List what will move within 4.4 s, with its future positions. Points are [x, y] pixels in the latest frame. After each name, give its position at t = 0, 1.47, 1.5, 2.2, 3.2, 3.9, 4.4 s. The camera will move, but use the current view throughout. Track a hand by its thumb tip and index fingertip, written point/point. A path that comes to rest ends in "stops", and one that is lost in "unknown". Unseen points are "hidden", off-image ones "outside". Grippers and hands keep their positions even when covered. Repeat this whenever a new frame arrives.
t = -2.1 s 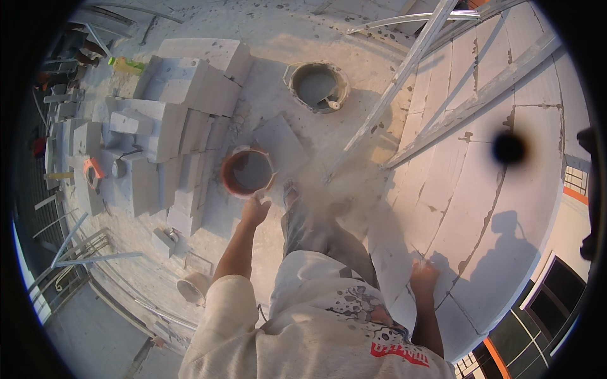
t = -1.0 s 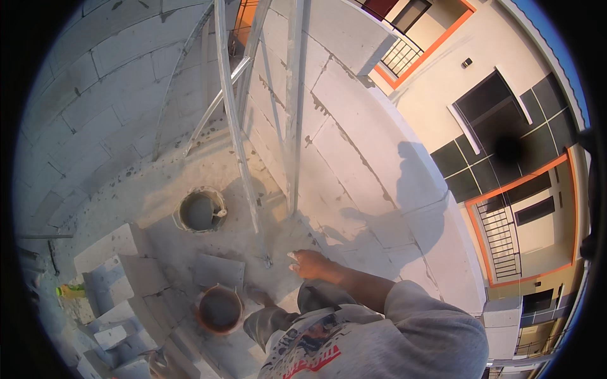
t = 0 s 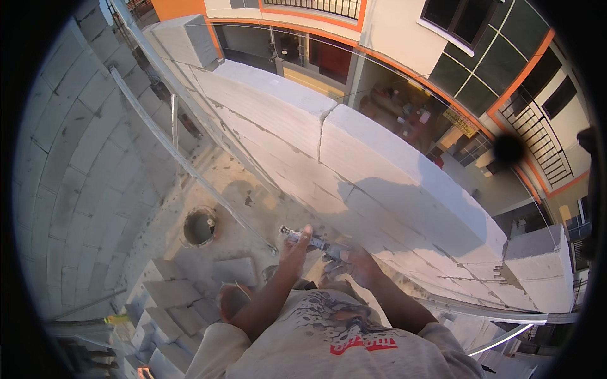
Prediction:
tape measure with black strap: [336, 252] [554, 275] [555, 275] [544, 286] [541, 283] [542, 282] [545, 281]
left hand: [309, 231]/[317, 233] [193, 48]/[199, 53] [198, 45]/[204, 50] [243, 40]/[246, 48] [246, 41]/[249, 49] [208, 42]/[210, 47] [204, 39]/[207, 47]
right hand: [343, 251]/[335, 242] [525, 312]/[535, 301] [526, 310]/[537, 300] [532, 279]/[535, 285] stops

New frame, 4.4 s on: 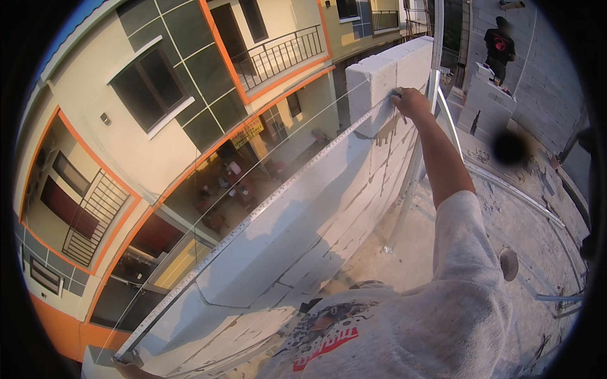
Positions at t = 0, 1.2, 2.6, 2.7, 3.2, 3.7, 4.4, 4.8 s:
tape measure with black strap: [396, 95] [351, 138] [429, 190] [424, 204] [383, 262] [400, 269] [411, 264] [404, 257]
left hand: [109, 353]/[118, 354] [114, 355]/[118, 356] outside outside [259, 360]/[265, 360] [253, 336]/[258, 335] [269, 343]/[275, 341] [266, 349]/[272, 346]
right hand: [393, 99]/[399, 97] [402, 88]/[403, 84] [440, 197]/[434, 195] [430, 213]/[423, 210] [394, 261]/[392, 260] [417, 267]/[412, 266] [420, 262]/[416, 261] [415, 253]/[410, 254]

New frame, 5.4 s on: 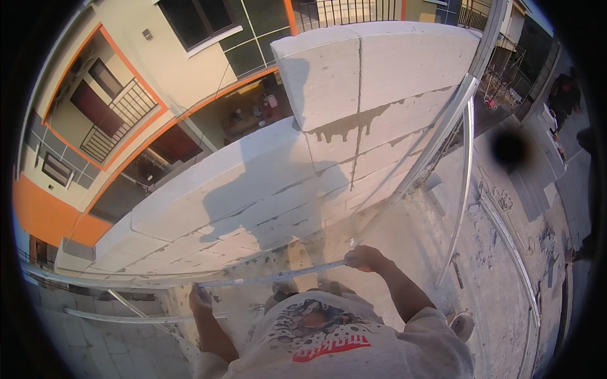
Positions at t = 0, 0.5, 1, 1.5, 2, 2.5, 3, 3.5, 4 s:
tape measure with black strap: [352, 258] [351, 188] [308, 164] [251, 169] [161, 187] [208, 161] [303, 133] [296, 122] [209, 147]
left hand: [193, 283]/[196, 283] [177, 251]/[180, 249] [146, 240]/[151, 239] [97, 258]/[99, 257] [86, 255]/[88, 254] [86, 260]/[90, 258] [92, 258]/[89, 256] [87, 260]/[88, 258] [86, 259]/[89, 258]
right hand: [349, 265]/[350, 260] [359, 192]/[361, 183] [323, 164]/[325, 157] [387, 124]/[388, 120] [333, 125]/[344, 115] [317, 137]/[333, 130] [347, 131]/[363, 125] [343, 124]/[366, 118] [360, 118]/[376, 117]

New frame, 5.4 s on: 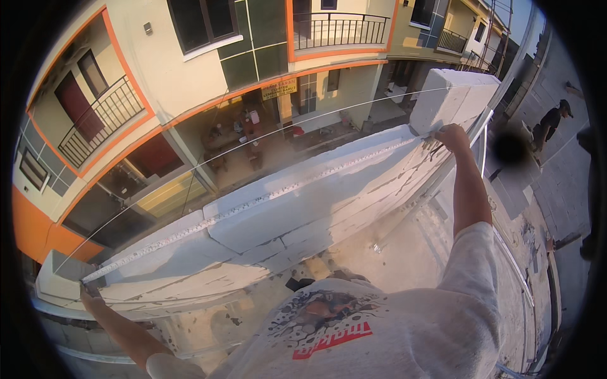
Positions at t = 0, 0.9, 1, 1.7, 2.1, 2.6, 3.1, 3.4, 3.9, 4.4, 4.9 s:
tape measure with black strap: [439, 134] [423, 156] [423, 156] [440, 138] stops
left hand: [79, 282]/[83, 279] [94, 279]/[97, 283] [94, 280]/[97, 283] [90, 284]/[93, 281] [87, 277]/[91, 277] [86, 277]/[91, 277] [87, 273]/[92, 273] [87, 272]/[91, 271] [88, 276]/[89, 273] [88, 279]/[93, 280] [86, 278]/[89, 275]

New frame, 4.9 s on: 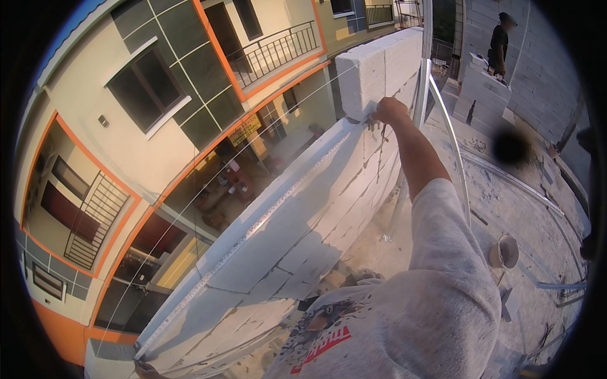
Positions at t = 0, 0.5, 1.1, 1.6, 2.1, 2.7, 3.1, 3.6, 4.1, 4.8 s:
tape measure with black strap: [377, 112] [377, 111] [377, 111] [371, 115] [350, 137] [395, 156] [375, 235] [331, 259] [370, 201] [359, 188]
left hand: [129, 358]/[131, 355] [126, 355]/[131, 354] [129, 355]/[132, 353] [136, 361]/[138, 359] [137, 357]/[139, 358] outside/[153, 377] [150, 362]/[150, 358] [284, 275]/[289, 277] [355, 198]/[350, 202] [356, 173]/[354, 188]
right hand: [374, 118]/[382, 110] [374, 118]/[382, 110] [372, 117]/[382, 110] [378, 115]/[387, 110] [385, 104]/[392, 103] [409, 161]/[410, 159] [373, 241]/[377, 239] [327, 265]/[328, 264] [364, 197]/[363, 204] [362, 158]/[362, 168]

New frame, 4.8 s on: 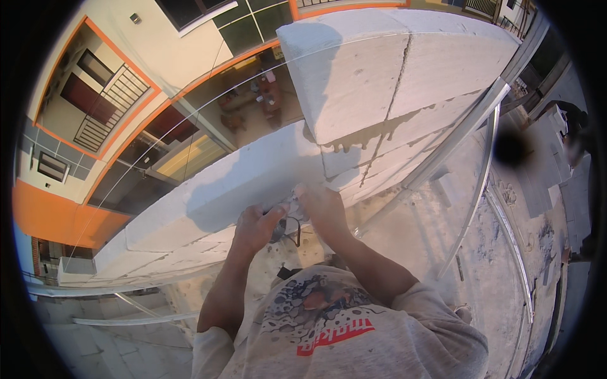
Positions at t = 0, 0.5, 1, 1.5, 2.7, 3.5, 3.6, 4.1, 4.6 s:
tape measure with black strap: [276, 227] [267, 184] [270, 184] [281, 213] [285, 224] [214, 284] [199, 291] [118, 272] [107, 277]
left hand: [284, 205]/[279, 217] [285, 178]/[268, 192] [285, 178]/[267, 183] [294, 207]/[277, 212] [294, 213]/[282, 224] [195, 274]/[207, 266] [180, 284]/[192, 273] [171, 311]/[182, 305] [113, 290]/[118, 286]
right hand: [299, 192]/[300, 200] [305, 161]/[301, 174] [305, 157]/[301, 170] [307, 191]/[307, 200] [305, 193]/[308, 201] [196, 260]/[200, 265] [181, 271]/[185, 275] [116, 279]/[124, 274] [106, 280]/[110, 274]

